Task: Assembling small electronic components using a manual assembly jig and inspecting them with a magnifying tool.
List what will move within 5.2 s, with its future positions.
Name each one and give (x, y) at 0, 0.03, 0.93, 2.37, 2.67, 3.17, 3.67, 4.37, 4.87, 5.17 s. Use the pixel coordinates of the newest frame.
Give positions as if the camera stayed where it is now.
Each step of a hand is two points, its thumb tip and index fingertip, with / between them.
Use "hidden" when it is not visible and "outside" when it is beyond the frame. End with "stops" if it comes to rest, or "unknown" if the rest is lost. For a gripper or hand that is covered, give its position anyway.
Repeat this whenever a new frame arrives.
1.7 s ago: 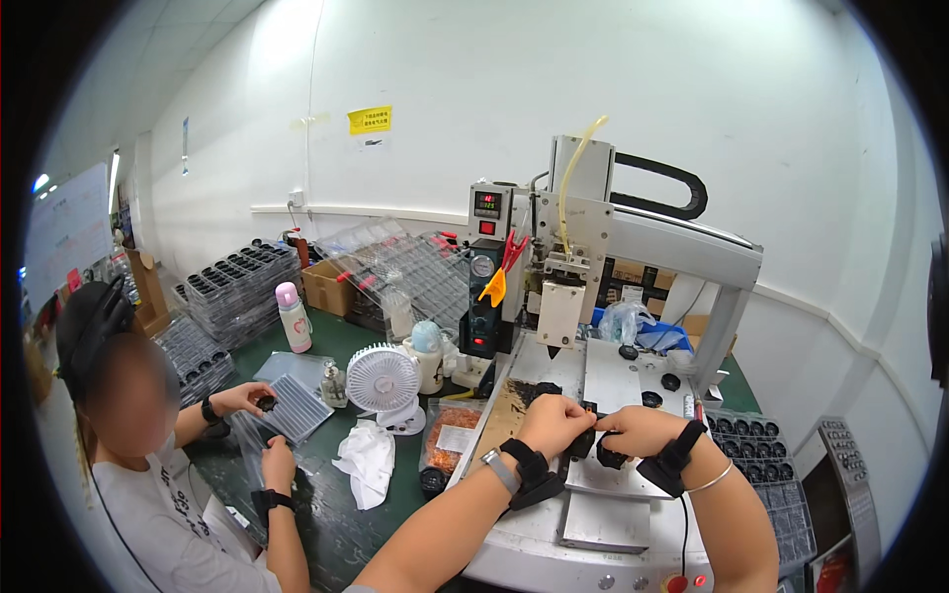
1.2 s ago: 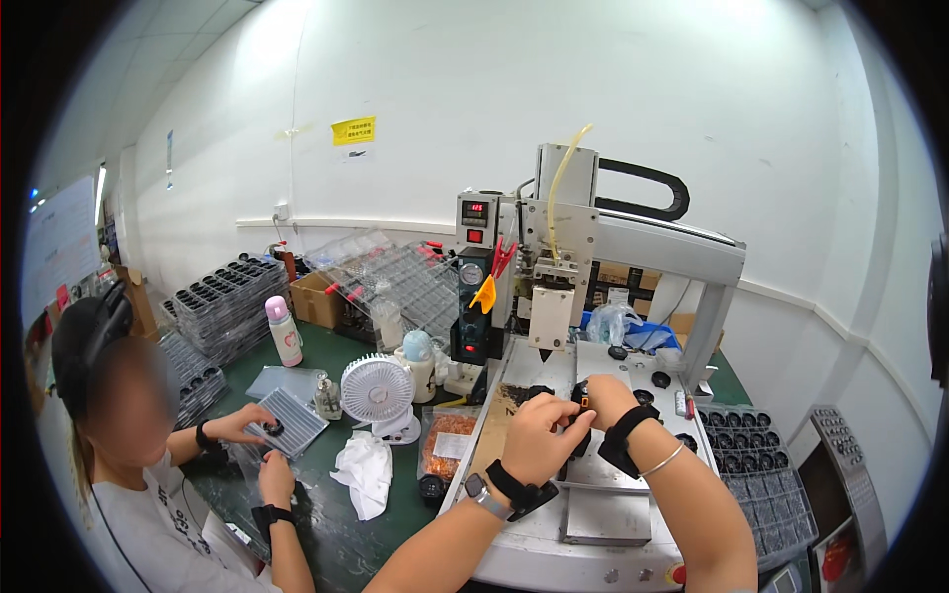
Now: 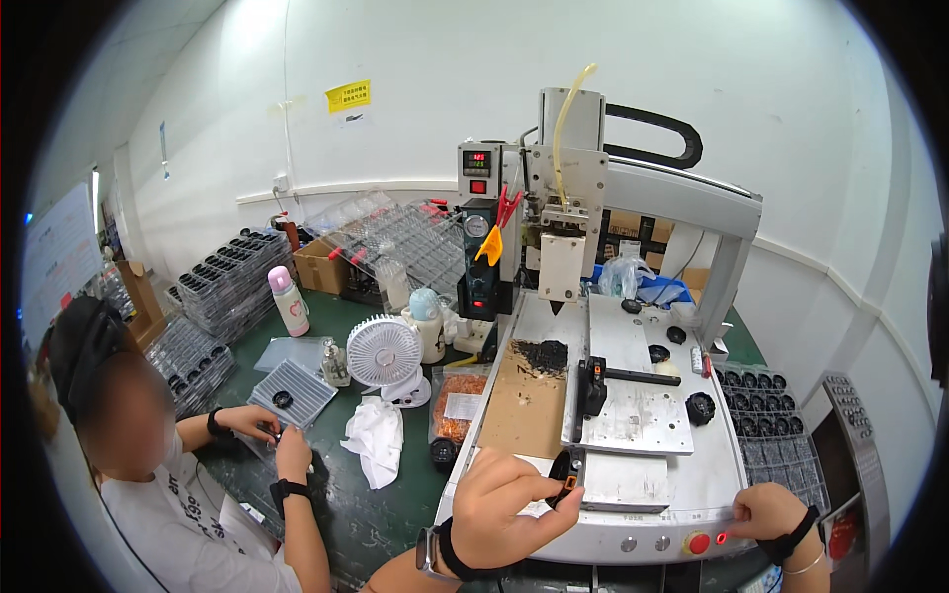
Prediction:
black round watch case with orange button: (565, 477) (565, 479) (356, 504) (388, 503) (388, 503) hidden hidden hidden hidden hidden
black round watch case with orange button: (700, 406) (700, 406) (693, 401) (659, 381) (644, 376) (640, 402) (635, 410) (635, 410) (635, 408) (640, 419)
left hand: (570, 493)/(555, 490) (570, 496)/(555, 493) (367, 513)/(353, 509) (406, 567)/(413, 562) (385, 520)/(378, 518) (647, 448)/(643, 449) (664, 457)/(664, 460) (666, 456)/(665, 460) (656, 439)/(657, 445) (636, 401)/(638, 397)
right hand: (728, 534)/(743, 519) (727, 534)/(742, 519) (686, 412)/(696, 388) (667, 366)/(657, 367) (651, 357)/(643, 370) (643, 383)/(637, 391) (639, 400)/(637, 406) (640, 389)/(639, 407) (640, 393)/(633, 408) (637, 395)/(626, 409)

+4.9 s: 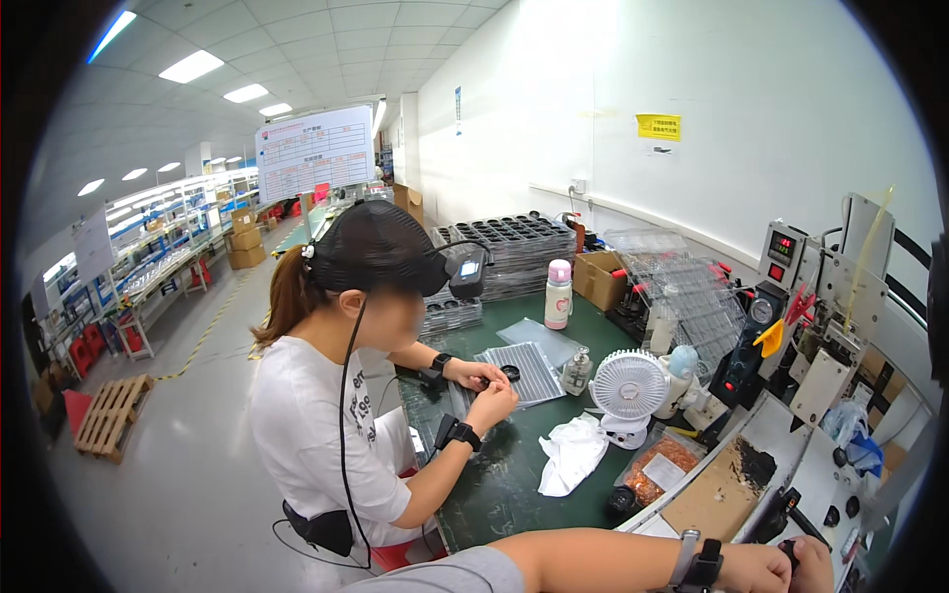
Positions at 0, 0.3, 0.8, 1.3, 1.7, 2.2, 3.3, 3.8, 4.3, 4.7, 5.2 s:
black round watch case with orange button: (777, 511) (777, 511) (783, 505) (811, 477) (807, 481) (811, 489) (805, 481) (791, 468) (790, 475) (795, 496) (785, 499)
black round watch case with orange button: (789, 554) (785, 567) (779, 545) (799, 518) hidden hidden hidden hidden (821, 494) hidden hidden
left hand: (780, 592)/outside (797, 547)/(800, 545) (781, 518)/(769, 513) (799, 500)/(793, 490) (790, 521)/(788, 501) (788, 529)/(786, 511) (783, 507)/(780, 497) (778, 473)/(774, 473) (786, 483)/(780, 486) (794, 504)/(784, 505) (779, 499)/(779, 488)
right hand: (800, 543)/(785, 554) (797, 544)/(781, 552) (769, 553)/(786, 521) (781, 533)/(795, 516) (786, 503)/(789, 501) (761, 487)/(775, 495) (772, 502)/(797, 482) (782, 494)/(785, 488) (836, 474)/(842, 457) outside outside

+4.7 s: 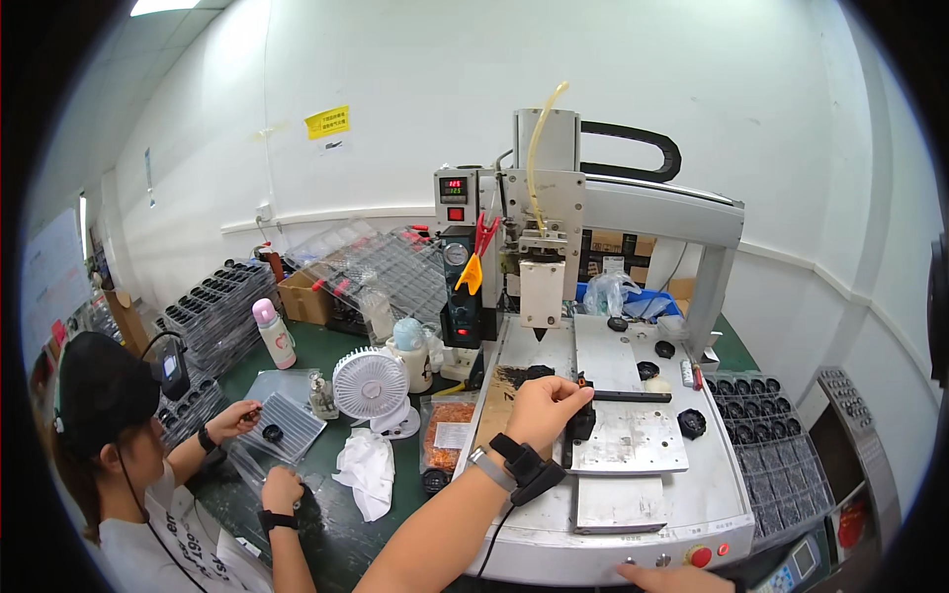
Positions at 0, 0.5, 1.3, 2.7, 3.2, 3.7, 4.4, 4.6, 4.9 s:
left hand: (590, 392)/(582, 397) (573, 395)/(566, 387) (563, 409)/(556, 385) (553, 412)/(530, 384) (556, 395)/(535, 381) stops
right hand: outside/(626, 569) outside/(623, 562) outside/(622, 562) outside/(649, 555) (616, 590)/(651, 550) (622, 587)/(660, 549) (619, 589)/(655, 550) stops

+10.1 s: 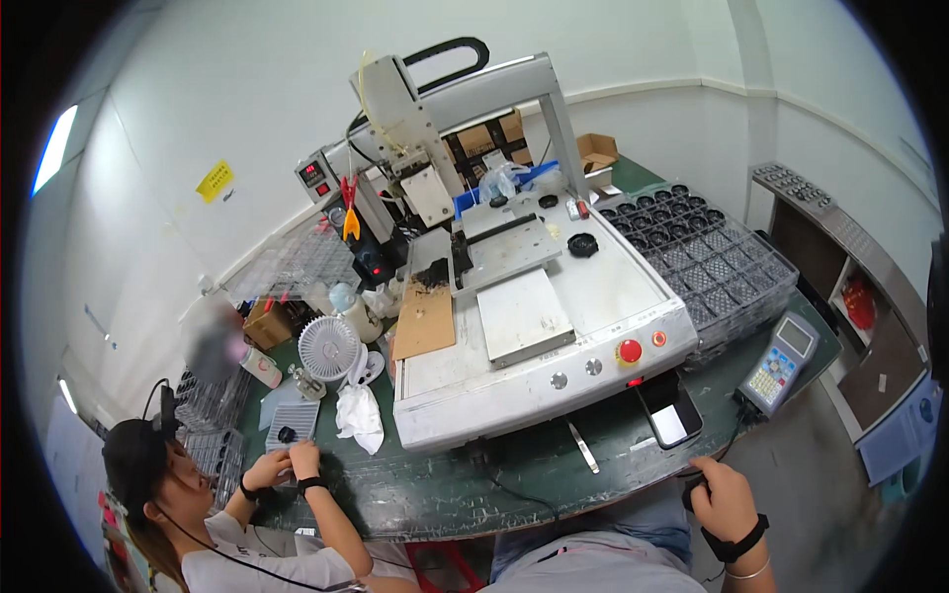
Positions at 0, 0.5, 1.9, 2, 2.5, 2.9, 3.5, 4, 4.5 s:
black round watch case with orange button: (461, 251) (461, 251) (461, 251) (461, 251) (461, 251) (462, 269) (435, 237) (393, 283) (349, 358)
black round watch case with orange button: (694, 492) (674, 448) hidden hidden hidden (500, 267) (494, 271) (484, 284) (469, 272)
left hand: (448, 559)/(456, 526) (386, 520)/(384, 513) unknown
right hand: (703, 485)/(697, 464) (684, 438)/(663, 420) unknown

